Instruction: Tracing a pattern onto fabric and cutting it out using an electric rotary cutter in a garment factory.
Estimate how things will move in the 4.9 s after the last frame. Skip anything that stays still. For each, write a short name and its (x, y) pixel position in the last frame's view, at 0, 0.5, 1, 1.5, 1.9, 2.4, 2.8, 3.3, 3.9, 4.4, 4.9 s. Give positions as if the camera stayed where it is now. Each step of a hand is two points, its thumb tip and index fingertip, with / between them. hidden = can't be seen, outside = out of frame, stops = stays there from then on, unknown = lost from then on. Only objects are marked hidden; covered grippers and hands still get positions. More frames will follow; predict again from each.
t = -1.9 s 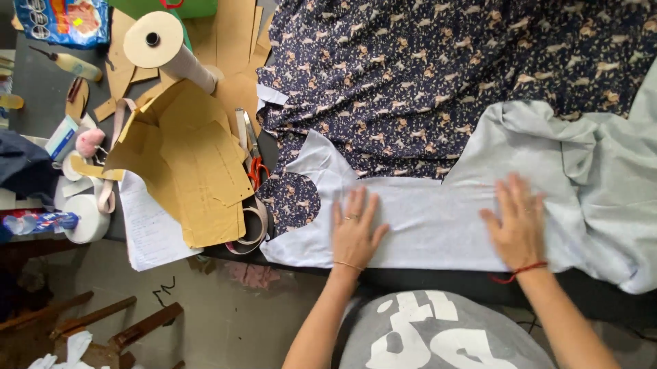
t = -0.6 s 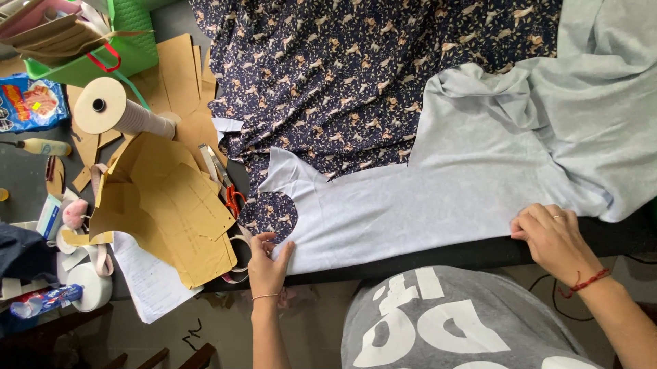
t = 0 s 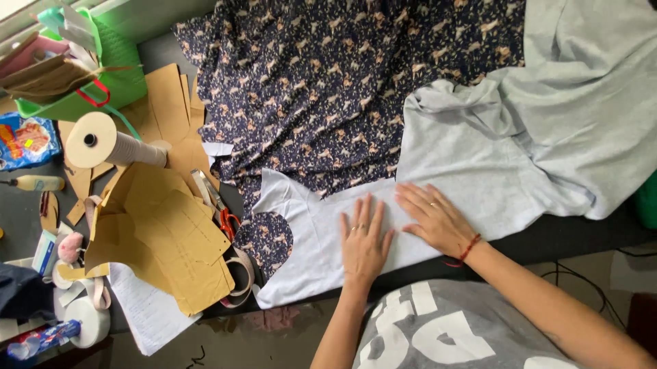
light blue fabric: (467, 174) (481, 167) (512, 169) (511, 116) (479, 76) (470, 91) (461, 105) (518, 123) (491, 151) (488, 145) (499, 145)
blue and white pen: hidden hidden hidden hidden outside outside outside outside (573, 171) (555, 181) (653, 169)
left hand: (388, 227)/(377, 202) (373, 233)/(365, 208) (436, 225)/(443, 207) (617, 104)/(596, 6) (462, 35)/(449, 44) (434, 73)/(441, 70) (426, 84)/(431, 81) (604, 123)/(544, 80) (496, 212)/(479, 178) (497, 199)/(488, 172) (487, 171)/(481, 157)
right hand: (402, 228)/(398, 195) (428, 226)/(423, 203) (623, 209)/outside (532, 154)/(530, 145) (640, 148)/outside outside (637, 75)/(632, 75) outside (546, 179)/(564, 185) (529, 189)/(549, 189) (622, 173)/(637, 159)

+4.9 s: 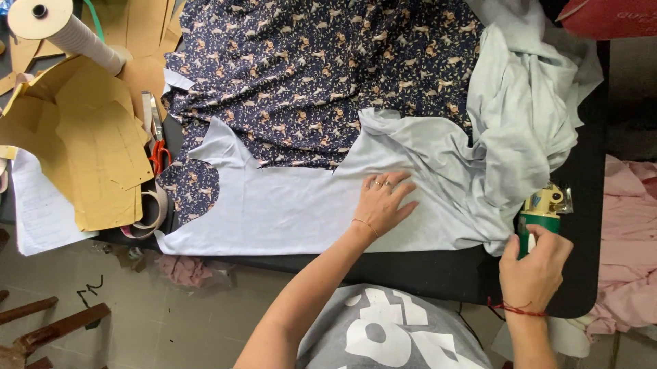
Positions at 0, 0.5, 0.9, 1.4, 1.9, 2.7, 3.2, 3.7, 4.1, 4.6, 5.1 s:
light blue fabric: (431, 179) (436, 178) (422, 173) (382, 191) (391, 168) stops
blue and white pen: (532, 243) (429, 231) (433, 225) (410, 223) (236, 200) (233, 201) (255, 232) (353, 224) (412, 219) (418, 212) (426, 210)
yellow-brown paper pattern piece: (87, 154) (87, 154) (87, 154) (87, 154) (87, 154) (19, 157) (192, 158) (352, 181) (327, 212) stops
left hand: (415, 199)/(413, 184) (424, 156)/(432, 140) (408, 206)/(416, 178) (256, 205)/(239, 183) (106, 201)/(70, 195) outside (216, 225)/(206, 220) (256, 203)/(261, 190) (215, 210)/(247, 208) (230, 230)/(227, 230) (231, 229)/(226, 233)
right hand: (515, 241)/(528, 232) (418, 243)/(428, 236) (419, 247)/(437, 239) (396, 222)/(401, 226) (258, 171)/(256, 195) (242, 192)/(251, 209) (268, 201)/(256, 215) (368, 215)/(370, 209) (405, 220)/(416, 227) (407, 214)/(424, 220) (416, 213)/(430, 211)

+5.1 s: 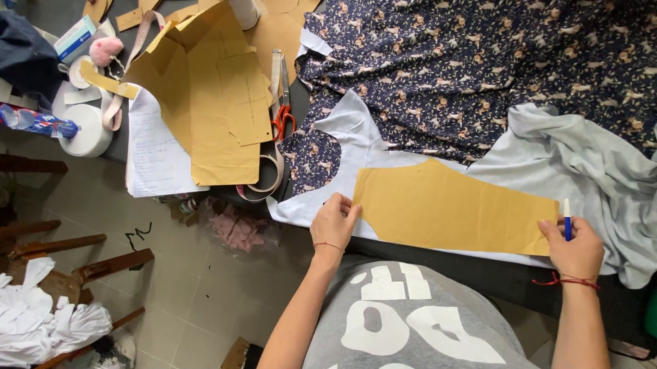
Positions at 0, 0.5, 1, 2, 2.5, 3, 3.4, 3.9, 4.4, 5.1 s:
blue and white pen: (568, 223) (575, 225) (576, 225) (528, 206) (402, 185) (402, 193) (379, 186) (386, 190) (380, 202) (383, 179)
pink measuring tape: (271, 176) (271, 176) (271, 176) (273, 151) (334, 174) (325, 197) (301, 179) (278, 172) (281, 169) (282, 168)
left hand: (356, 207)/(349, 210) (361, 207)/(352, 214) (361, 207)/(351, 213) (273, 147)/(271, 157) (339, 192)/(349, 183) (294, 199)/(298, 196) (261, 175)/(259, 170) (354, 218)/(349, 189) stops
right hand: (543, 224)/(557, 224) (547, 225)/(560, 226) (546, 224)/(561, 226) (507, 185)/(521, 194) (377, 190)/(379, 180) (381, 198)/(387, 194) (365, 193)/(367, 183) (370, 192)/(368, 190) (365, 206)/(364, 202) (359, 177)/(355, 171)

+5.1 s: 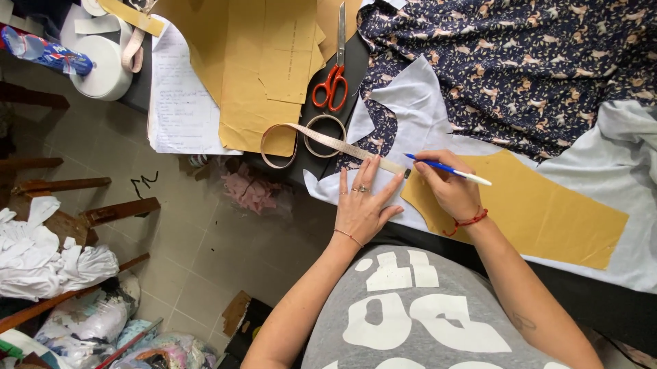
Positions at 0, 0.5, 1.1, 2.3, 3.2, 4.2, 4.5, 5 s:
blue and white pen: (448, 169) (438, 191) (452, 180) (434, 155) (619, 203) (651, 241) (650, 239) (628, 269)
right hand: (418, 163)/(415, 156) (426, 182)/(421, 167) (426, 173)/(425, 158) (403, 158)/(403, 154) (594, 197)/(576, 207) (601, 244)/(610, 252) (602, 242)/(612, 250) outside/(644, 225)

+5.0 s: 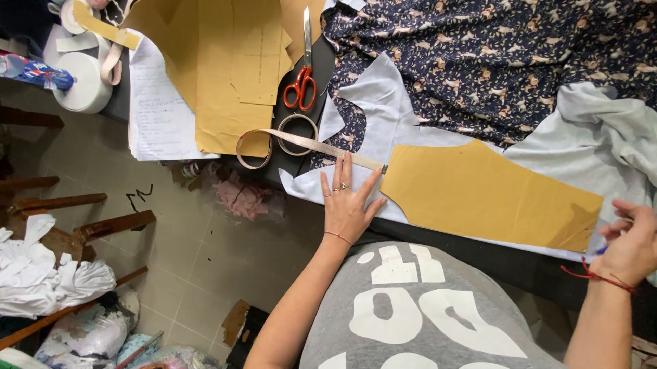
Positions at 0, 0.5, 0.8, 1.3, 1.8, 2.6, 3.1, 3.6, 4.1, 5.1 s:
blue and white pen: (603, 247) (421, 156) (408, 144) (401, 148) (402, 146) (447, 190) (445, 194) (450, 197) (604, 229) (594, 218)
left hand: (385, 197)/(380, 168) (388, 197)/(382, 167) (386, 194)/(378, 165) (386, 193)/(377, 165) (385, 193)/(376, 166) (386, 195)/(379, 165) (389, 195)/(382, 164) (389, 196)/(379, 163) (387, 196)/(379, 162) (397, 190)/(381, 168)
right hand: (631, 211)/(614, 203) (385, 160)/(389, 150) (373, 154)/(375, 149) (369, 156)/(371, 154) (369, 156)/(371, 154) (428, 179)/(435, 158) (425, 187)/(434, 165) (432, 190)/(441, 167) (601, 218)/(625, 220) (591, 215)/(614, 215)

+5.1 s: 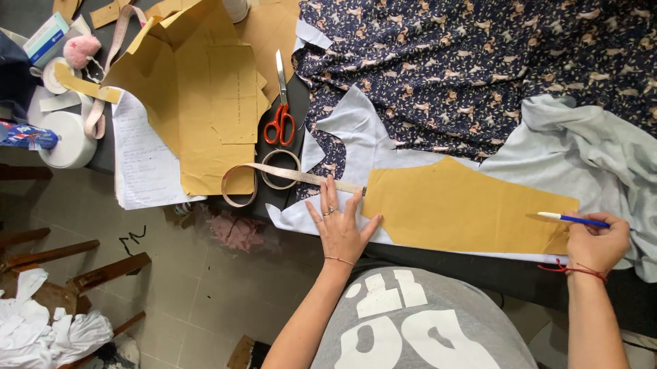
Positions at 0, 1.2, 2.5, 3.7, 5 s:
blue and white pen: (575, 219) (578, 220) (510, 175) (620, 271) (601, 252)
left hand: (380, 214)/(362, 195) (385, 214)/(364, 191) (455, 213)/(462, 182) (543, 242)/(561, 227) (438, 242)/(445, 241)
right hand: (572, 217)/(593, 215) (575, 215)/(594, 218) (483, 166)/(483, 161) (606, 247)/(607, 239) (566, 254)/(565, 253)

